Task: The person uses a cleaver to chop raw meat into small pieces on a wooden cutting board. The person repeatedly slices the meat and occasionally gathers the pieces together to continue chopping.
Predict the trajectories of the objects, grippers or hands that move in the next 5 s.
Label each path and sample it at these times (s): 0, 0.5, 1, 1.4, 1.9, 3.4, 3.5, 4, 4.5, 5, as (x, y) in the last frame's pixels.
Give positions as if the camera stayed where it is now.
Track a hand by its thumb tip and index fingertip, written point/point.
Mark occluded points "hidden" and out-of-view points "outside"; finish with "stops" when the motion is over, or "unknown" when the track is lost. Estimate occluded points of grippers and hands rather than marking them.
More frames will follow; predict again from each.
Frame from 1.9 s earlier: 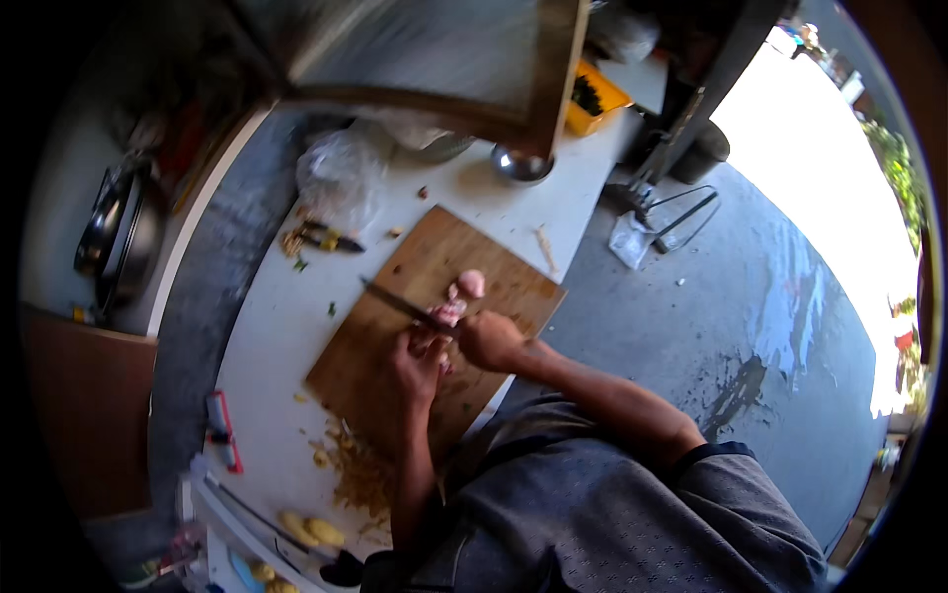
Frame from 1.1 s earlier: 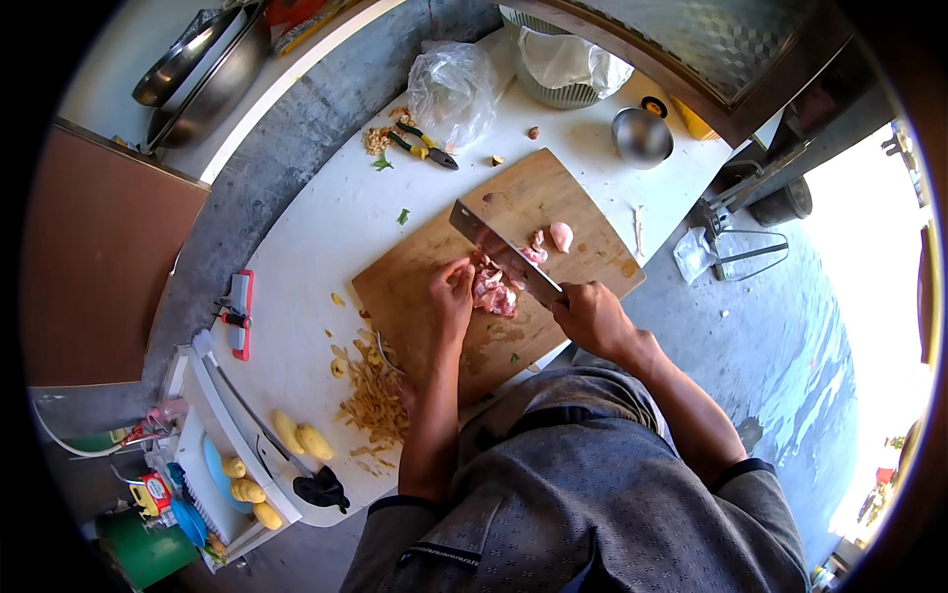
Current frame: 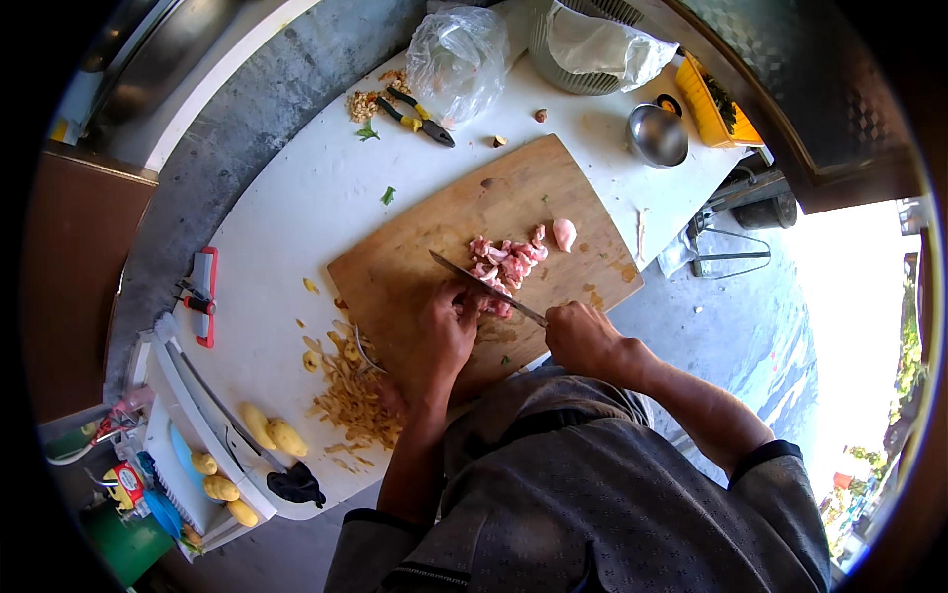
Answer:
steel cleaver: (492, 289) (458, 267) (482, 271) (484, 273) (474, 259) (491, 257) (493, 254) (478, 281) (470, 283) (429, 269)
pile of raw meat pieces: (504, 268) (510, 262) (512, 264) (513, 263) (517, 258) (529, 255) (529, 255) (505, 263) (505, 264) (504, 257)
left hand: (477, 295)/(472, 292) (493, 290)/(490, 286) (483, 286)/(477, 289) (494, 290)/(485, 291) (492, 291)/(476, 291) (458, 313)/(453, 297) (462, 303)/(455, 289) (471, 293)/(459, 288) (476, 295)/(466, 290) (478, 293)/(468, 290)
right hand: (557, 335)/(561, 341) (522, 306)/(521, 303) (546, 310)/(553, 317) (542, 309)/(548, 315) (529, 294)/(533, 295) (536, 300)/(544, 299) (539, 298)/(546, 296) (546, 310)/(545, 310) (543, 307)/(550, 310) (495, 298)/(495, 294)

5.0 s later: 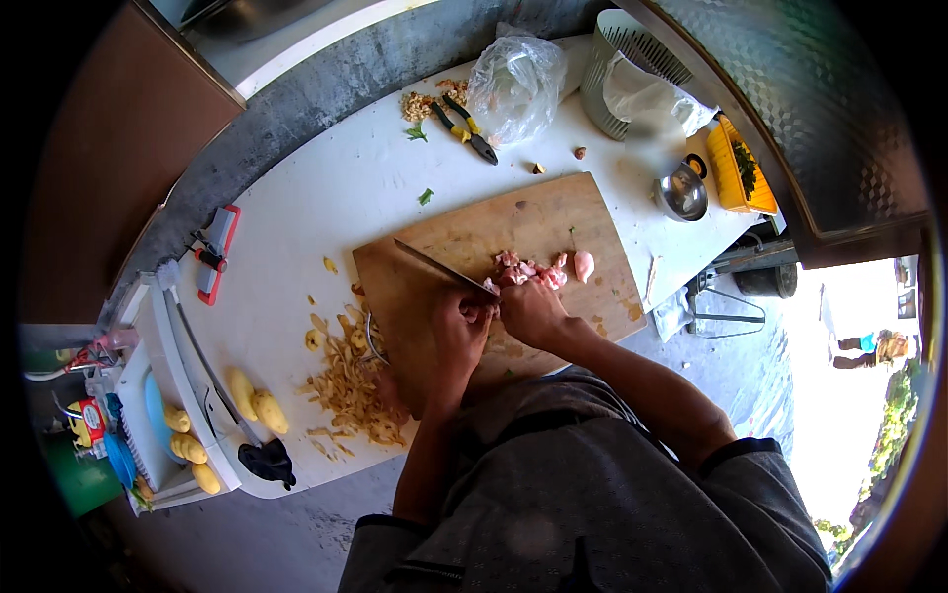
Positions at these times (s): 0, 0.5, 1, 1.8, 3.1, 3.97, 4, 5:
steel cleaver: (449, 271) (499, 252) (574, 238) (603, 268) (523, 299) (536, 300) (536, 300) (555, 292)
pile of raw meat pieces: (523, 273) (543, 280) (524, 282) (530, 283) (532, 274) (516, 276) stops
red slab of raw meat: hidden hidden hidden hidden (460, 325) (446, 311) (447, 312) (475, 294)
small white bone scrap: hidden hidden hidden hidden hidden (424, 289) (424, 291) (444, 292)
left hand: (491, 303)/(483, 298) (495, 311)/(477, 294) (503, 294)/(486, 277) (499, 307)/(508, 285) (451, 332)/(453, 324) (421, 291)/(416, 287) (420, 292)/(415, 289) (433, 285)/(435, 279)
right hand: (507, 310)/(507, 307) (529, 302)/(540, 304) (585, 304)/(594, 311) (609, 328)/(612, 340) (568, 338)/(567, 343) (572, 350)/(578, 350) (572, 350)/(578, 349) (587, 346)/(593, 348)

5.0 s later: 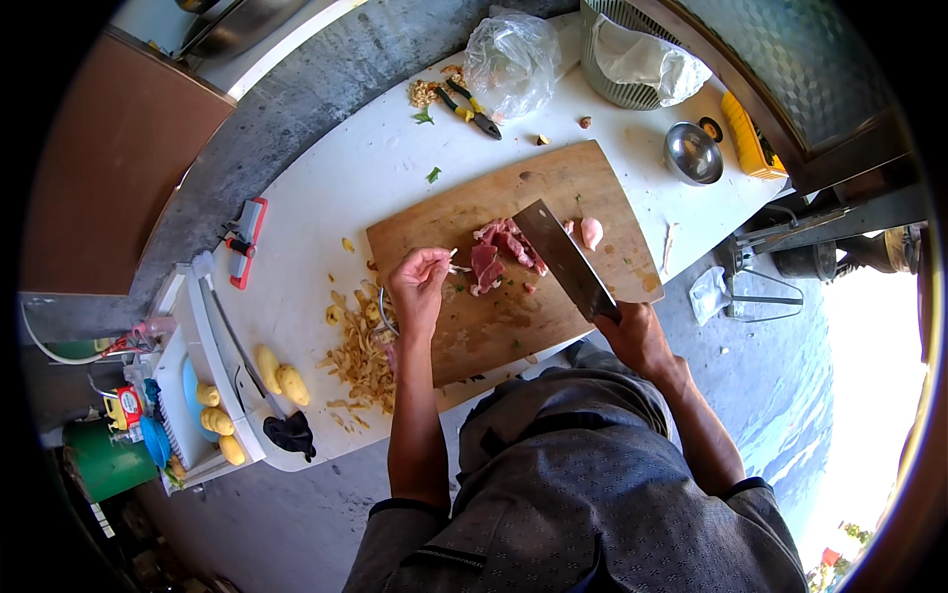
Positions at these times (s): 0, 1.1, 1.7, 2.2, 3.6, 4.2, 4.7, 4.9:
steel cleaver: (566, 261) (528, 280) (508, 283) (485, 312) (471, 319) (456, 296) (521, 313) (545, 296)
red slab of raw meat: (486, 265) (456, 294) (461, 306) (470, 321) (473, 311) (477, 306) (486, 291) hidden
left hand: (445, 258)/(445, 252) (461, 290)/(456, 283) (463, 300)/(457, 292) (479, 318)/(459, 311) (484, 335)/(471, 308) (489, 328)/(472, 319) (482, 327)/(461, 307) (482, 324)/(467, 300)
right hand: (600, 317)/(608, 319) (574, 329)/(580, 326) (559, 326)/(568, 329) (543, 339)/(550, 343) (535, 355)/(538, 358) (513, 333)/(515, 331) (594, 343)/(598, 345) (602, 333)/(604, 338)

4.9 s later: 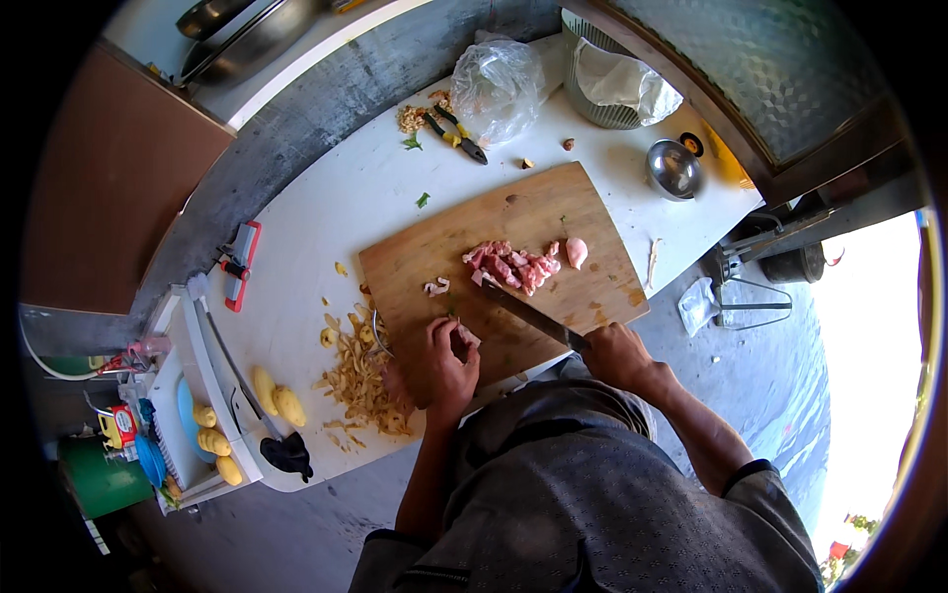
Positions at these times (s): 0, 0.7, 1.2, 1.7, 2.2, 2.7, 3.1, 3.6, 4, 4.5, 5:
steel cleaver: (533, 316) (624, 273) (630, 274) (620, 274) (517, 334) (533, 298) (503, 316) (486, 330) (485, 325) (497, 331) (496, 329)
pale fatty meat chunk: (576, 252) (576, 252) (575, 250) (534, 250) (437, 333) (468, 325) hidden hidden hidden hidden hidden
left hand: (473, 345)/(458, 322) (503, 299)/(490, 274) (583, 265)/(572, 247) (533, 254)/(535, 244) (431, 336)/(424, 327) (462, 327)/(458, 319) (477, 333)/(468, 319) (476, 337)/(471, 324) (479, 335)/(476, 320) (475, 343)/(473, 328) (441, 319)/(427, 306)
right hand: (590, 349)/(592, 354) (641, 333)/(646, 342) (646, 333)/(650, 343) (641, 333)/(645, 342) (580, 349)/(585, 354) (587, 324)/(593, 331) (563, 345)/(558, 343) (531, 368)/(530, 345) (534, 347)/(533, 338) (543, 352)/(539, 333) (547, 364)/(544, 325)

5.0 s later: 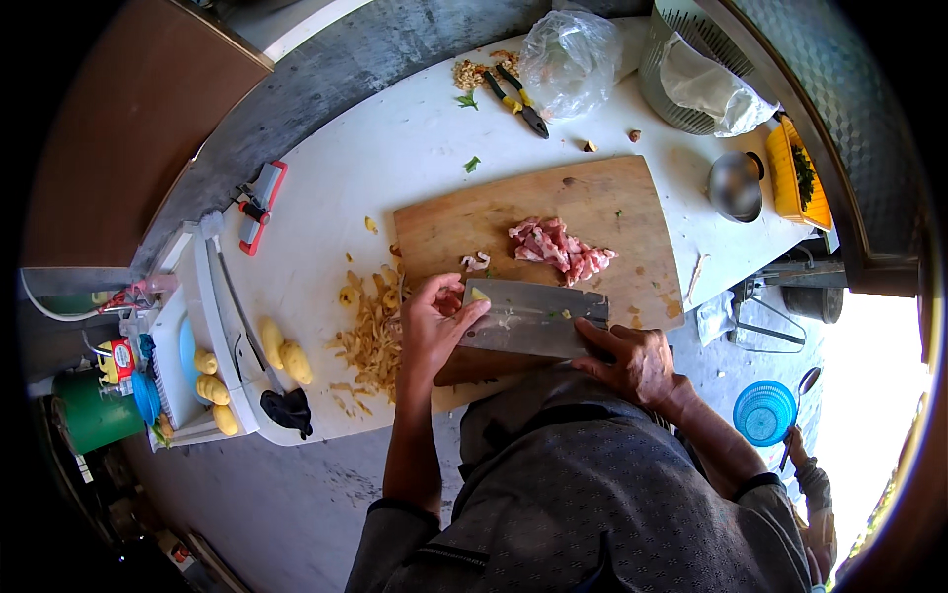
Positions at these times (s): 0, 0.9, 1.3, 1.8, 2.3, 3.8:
steel cleaver: (533, 319) (525, 355) (529, 363) (508, 360) (489, 265) (496, 268)
left hand: (474, 298)/(462, 281) (497, 349)/(496, 335) (533, 383)/(534, 372) (472, 401)/(466, 402) (437, 373)/(445, 351) (490, 356)/(498, 353)
right hand: (580, 366)/(583, 323) (560, 388)/(556, 348) (562, 402)/(559, 363) (561, 392)/(560, 356) (542, 312)/(544, 339) (537, 321)/(535, 345)

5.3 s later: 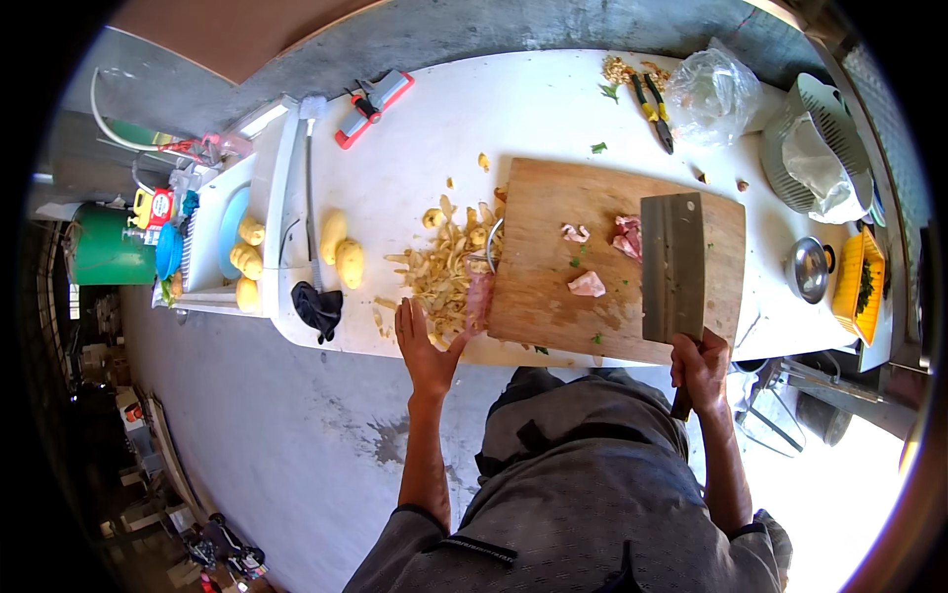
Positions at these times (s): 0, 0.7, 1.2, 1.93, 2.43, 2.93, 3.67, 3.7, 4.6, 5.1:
steel cleaver: (674, 271) (617, 282) (606, 291) (592, 284) (604, 301) (566, 260) (588, 284) (584, 280) (570, 268) (592, 280)
left hand: (463, 331)/(418, 299) (538, 284)/(557, 267) (575, 308)/(574, 286) (578, 299)/(584, 284) stops
right hand: (675, 337)/(674, 347) (647, 347)/(647, 345) (642, 348)/(641, 341) (625, 339)/(622, 331) (644, 351)/(638, 345) (604, 311)/(605, 306) (626, 330)/(623, 325) (623, 327)/(621, 322) (609, 319)/(610, 314) (631, 331)/(629, 333)

